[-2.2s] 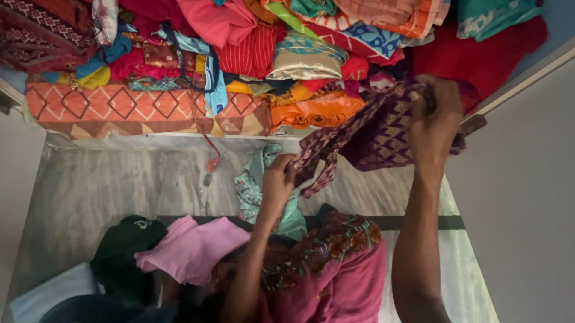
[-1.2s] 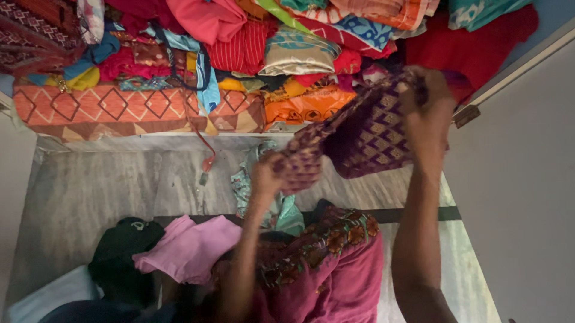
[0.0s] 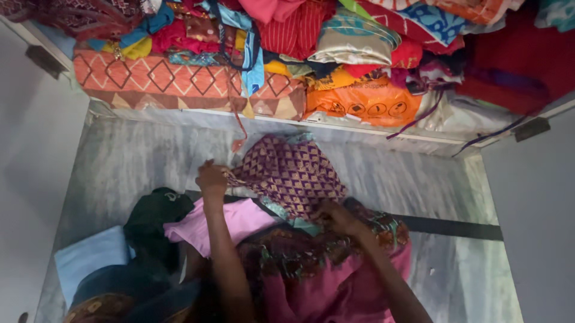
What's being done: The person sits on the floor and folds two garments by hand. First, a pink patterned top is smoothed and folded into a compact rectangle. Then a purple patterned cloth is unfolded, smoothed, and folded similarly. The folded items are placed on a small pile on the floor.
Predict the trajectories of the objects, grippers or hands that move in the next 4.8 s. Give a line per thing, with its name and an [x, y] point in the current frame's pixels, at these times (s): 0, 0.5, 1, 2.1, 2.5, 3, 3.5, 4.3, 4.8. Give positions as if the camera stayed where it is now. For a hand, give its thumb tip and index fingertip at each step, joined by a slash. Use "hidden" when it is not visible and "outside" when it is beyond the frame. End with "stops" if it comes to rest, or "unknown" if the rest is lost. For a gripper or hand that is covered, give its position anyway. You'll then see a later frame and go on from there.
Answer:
purple and gold patterned blouse: [289, 174] [275, 174] [274, 177] [274, 177] [272, 176] [275, 177] [293, 172] [303, 180] [303, 180]
left hand: [226, 176]/[229, 175] [219, 194]/[220, 194] [221, 188]/[207, 191] [227, 176]/[219, 174] [209, 190]/[196, 190] [218, 172]/[208, 164] [319, 175]/[315, 152] [296, 179]/[281, 165] [285, 174]/[281, 167]
right hand: [324, 222]/[316, 218] [288, 195]/[291, 174] [301, 190]/[306, 169] [286, 207]/[286, 185] [295, 193]/[299, 171] [313, 178]/[317, 165] [336, 174]/[316, 169] [325, 182]/[324, 180] [321, 193]/[329, 185]

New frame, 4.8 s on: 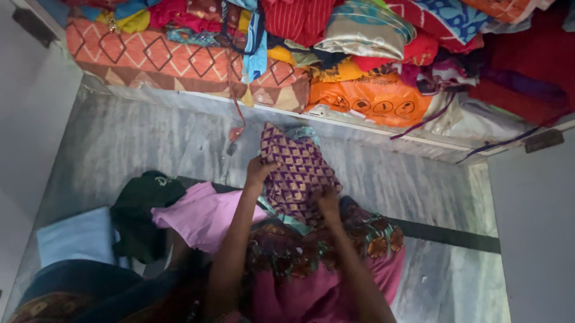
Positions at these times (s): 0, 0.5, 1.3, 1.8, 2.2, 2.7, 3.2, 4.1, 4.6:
purple and gold patterned blouse: [297, 172] [288, 168] [291, 174] [289, 172] [288, 171] [285, 170] [286, 170] [287, 173] [315, 176]
left hand: [279, 164]/[276, 156] [274, 167]/[269, 153] [279, 152]/[281, 131] [267, 134]/[273, 124] [274, 197]/[264, 162] [262, 184]/[262, 159] [264, 193]/[266, 161] [268, 169]/[264, 158] [317, 198]/[324, 174]
right hand: [315, 188]/[325, 180] [285, 187]/[294, 170] [301, 187]/[322, 170] [295, 205]/[303, 181] [307, 188]/[315, 180] [293, 189]/[313, 181] [304, 192]/[324, 179] [300, 175]/[298, 163] [325, 184]/[311, 172]

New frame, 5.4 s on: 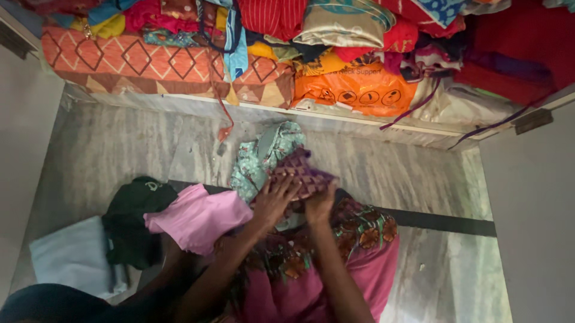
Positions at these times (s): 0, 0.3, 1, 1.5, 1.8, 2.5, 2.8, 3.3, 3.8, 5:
purple and gold patterned blouse: [300, 178] [300, 179] [293, 181] [283, 165] [284, 169] [296, 165] [290, 160] [303, 162] [279, 175] [290, 175]
left hand: [288, 198]/[300, 178] [305, 206]/[308, 185] [296, 178]/[291, 166] [269, 164]/[271, 161] [257, 155]/[273, 155] [268, 153]/[260, 142] [311, 171]/[302, 159] [292, 161]/[287, 155] [223, 171]/[224, 157] [261, 130]/[263, 127]
right hand: [334, 183]/[318, 173] [330, 181]/[342, 182] [306, 181]/[295, 178] [314, 178]/[309, 170] [299, 185]/[298, 181] [323, 172]/[320, 168] [313, 180]/[309, 173] [321, 188]/[326, 171] [331, 195]/[330, 199] [345, 176]/[351, 174]

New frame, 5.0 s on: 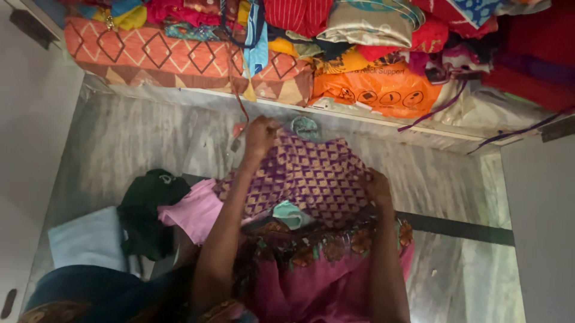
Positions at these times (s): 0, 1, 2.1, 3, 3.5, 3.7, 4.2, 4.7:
purple and gold patterned blouse: [301, 175] [296, 172] [315, 175] [313, 173] [311, 174] [316, 175] [336, 184] [335, 185]
left hand: [275, 128]/[276, 125] [249, 181]/[244, 174] [317, 170]/[311, 151] [306, 179]/[303, 160] [274, 163]/[262, 152] [293, 164]/[282, 157] [339, 220]/[346, 198] [326, 227]/[328, 215]
right hand: [357, 178]/[362, 177] [294, 188]/[297, 165] [296, 199]/[320, 170] [306, 187]/[317, 175] [297, 191]/[303, 173] [312, 183]/[308, 175] [375, 188]/[374, 186] [311, 179]/[320, 164]

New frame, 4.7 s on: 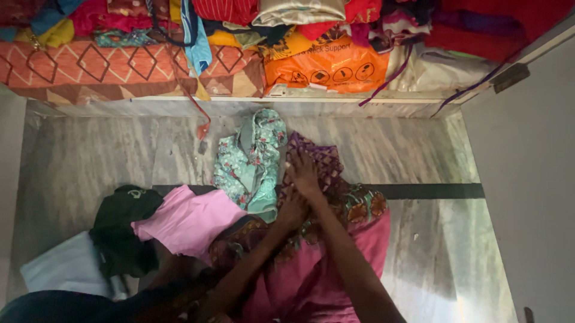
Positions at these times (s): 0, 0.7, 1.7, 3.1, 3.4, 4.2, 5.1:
purple and gold patterned blouse: [312, 168] [294, 151] [246, 151] [250, 157] [249, 154] [251, 153] [245, 156]
left hand: [311, 211]/[312, 198] [285, 168]/[284, 157] [242, 157]/[227, 147] [270, 154]/[254, 135] [237, 147]/[219, 133] [263, 153]/[247, 134] [288, 153]/[278, 137]
right hand: [287, 167]/[293, 150] [326, 159]/[336, 149] [266, 150]/[273, 129] [271, 162]/[273, 143] [266, 166]/[270, 145] [266, 168]/[269, 147] [266, 174]/[268, 151]

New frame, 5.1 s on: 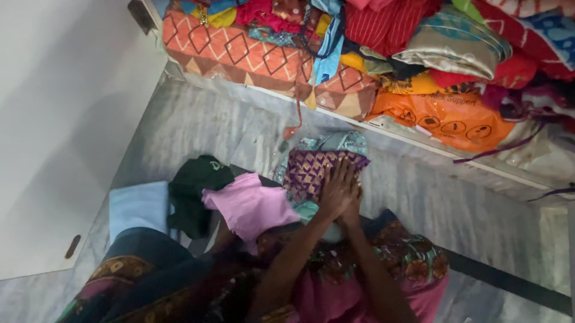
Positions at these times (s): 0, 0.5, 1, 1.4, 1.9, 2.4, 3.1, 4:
purple and gold patterned blouse: [322, 176] [323, 177] [330, 186] [320, 182] [320, 182] [319, 174] [317, 166] [313, 165]
left hand: [358, 188]/[354, 169] [297, 205]/[303, 193] [193, 177]/[194, 155] [120, 223]/[112, 203] [314, 149]/[315, 147] [268, 202]/[265, 198] [334, 178]/[324, 155] [336, 173]/[330, 150]
right hand: [326, 198]/[337, 178] [328, 191]/[339, 175] [340, 185]/[358, 172] [348, 181]/[366, 169] [355, 167]/[362, 156] [359, 163]/[364, 154] [322, 179]/[327, 158] [322, 175]/[329, 156]

